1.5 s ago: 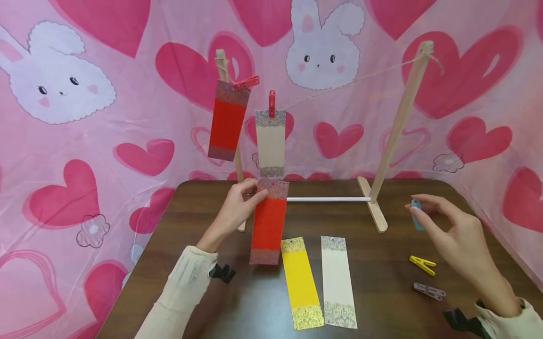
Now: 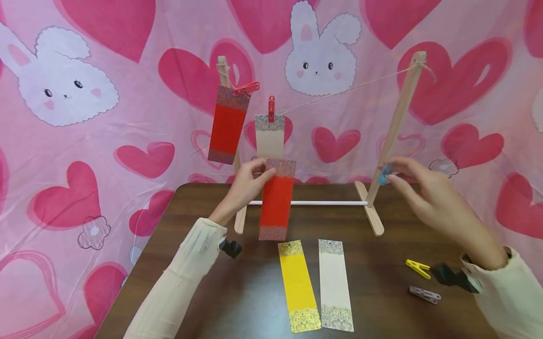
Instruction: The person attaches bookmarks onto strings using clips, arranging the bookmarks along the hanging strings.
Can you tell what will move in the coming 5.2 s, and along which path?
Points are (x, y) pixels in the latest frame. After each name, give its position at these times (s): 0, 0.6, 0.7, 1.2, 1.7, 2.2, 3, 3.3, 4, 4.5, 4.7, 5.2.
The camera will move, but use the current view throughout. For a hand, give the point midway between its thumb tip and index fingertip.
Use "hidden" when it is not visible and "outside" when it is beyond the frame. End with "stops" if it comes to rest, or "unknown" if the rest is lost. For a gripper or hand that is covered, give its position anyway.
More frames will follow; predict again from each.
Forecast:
red bookmark: (277, 200) (294, 179) (297, 175) (310, 160) (308, 162) (308, 165) (310, 151) stops
light blue clip: (384, 175) (356, 146) (353, 140) (320, 100) (311, 102) (313, 121) (311, 110) stops
left hand: (275, 173) (289, 153) (290, 149) (303, 136) (301, 137) (303, 139) (299, 150) (297, 161) (288, 180) (286, 193) (285, 197) (284, 210)
right hand: (389, 174) (361, 137) (357, 129) (321, 83) (310, 90) (310, 108) (318, 105) (334, 127) (353, 165) (362, 183) (368, 189) (392, 212)

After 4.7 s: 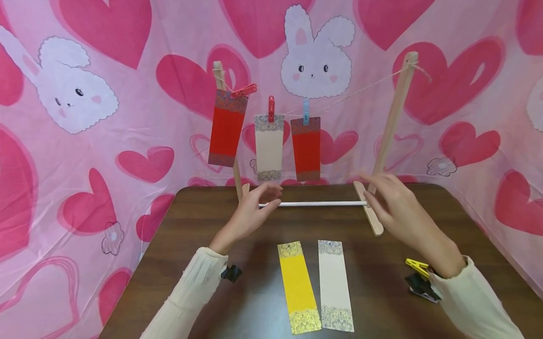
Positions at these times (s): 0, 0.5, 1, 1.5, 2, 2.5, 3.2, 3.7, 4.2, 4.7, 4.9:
yellow bookmark: (299, 287) (299, 287) (299, 287) (299, 287) (299, 287) (301, 287) (300, 283) (300, 281) (298, 275) (295, 264) (294, 257)
gray clip: (426, 296) (426, 296) (426, 296) (426, 296) (426, 296) (426, 296) (419, 276) (419, 266) (417, 264) (396, 268) (392, 268)
left hand: (282, 198) (281, 210) (283, 225) (289, 231) (289, 241) (290, 254) (283, 254) (282, 252) (281, 247) (283, 234) (283, 227)
right hand: (362, 188) (387, 211) (412, 236) (421, 258) (418, 275) (421, 291) (424, 285) (422, 271) (421, 269) (412, 272) (406, 275)

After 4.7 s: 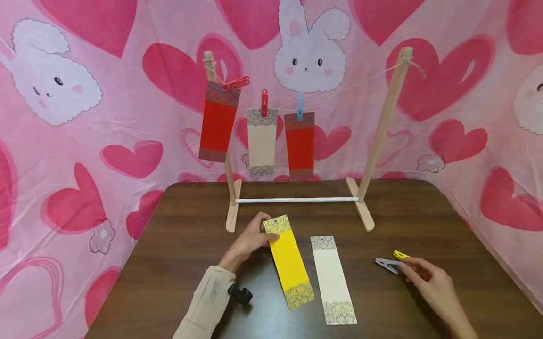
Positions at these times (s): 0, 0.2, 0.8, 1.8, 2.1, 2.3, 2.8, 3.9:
yellow bookmark: (288, 262) (288, 255) (287, 251) (290, 250) (292, 246) (293, 239) (301, 225) (322, 186)
gray clip: (389, 265) (385, 265) (384, 267) (396, 254) (402, 245) (412, 234) (416, 207) (402, 147)
left hand: (275, 231) (276, 224) (279, 220) (282, 221) (286, 219) (291, 211) (298, 198) (318, 160)
right hand: (403, 267) (397, 270) (394, 271) (402, 258) (410, 251) (421, 238) (425, 211) (411, 151)

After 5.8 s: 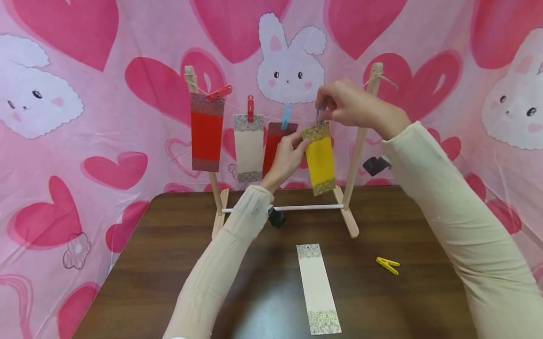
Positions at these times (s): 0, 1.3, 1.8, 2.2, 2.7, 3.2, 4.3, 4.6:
yellow bookmark: (320, 160) (315, 149) stops
left hand: (312, 135) (304, 155) (296, 168) (293, 178) (291, 191) (286, 206) (304, 234) (313, 244)
right hand: (320, 112) (317, 116) (326, 120) (336, 139) (346, 161) (361, 187) (388, 240) (397, 244)

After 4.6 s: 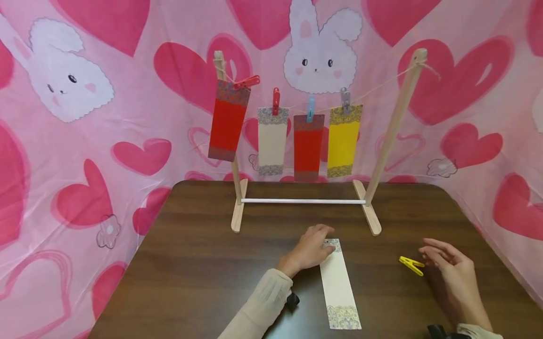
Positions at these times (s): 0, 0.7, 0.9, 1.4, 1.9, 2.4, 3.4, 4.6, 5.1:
cream bookmark: (339, 283) (342, 286) (347, 290) (353, 300) (352, 304) (356, 305) (336, 248) (341, 221) (343, 212)
yellow clip: (411, 265) (411, 265) (411, 263) (413, 261) (414, 260) (414, 259) (414, 258) (428, 224) (427, 205)
left hand: (335, 241) (328, 253) (325, 257) (329, 270) (337, 271) (339, 269) (332, 223) (335, 197) (339, 188)
right hand: (426, 246) (412, 266) (414, 268) (414, 266) (414, 266) (414, 266) (413, 263) (435, 228) (431, 208)

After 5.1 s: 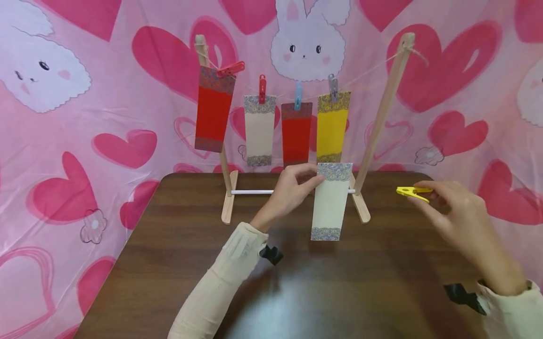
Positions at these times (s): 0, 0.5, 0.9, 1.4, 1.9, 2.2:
cream bookmark: (330, 202) (342, 184) (354, 161) (375, 139) (384, 127) (387, 118)
yellow clip: (413, 193) (414, 169) (413, 143) (400, 102) (383, 65) (380, 55)
left hand: (327, 178) (335, 158) (345, 135) (361, 113) (365, 100) (368, 93)
right hand: (418, 196) (422, 169) (415, 142) (410, 106) (395, 64) (390, 51)

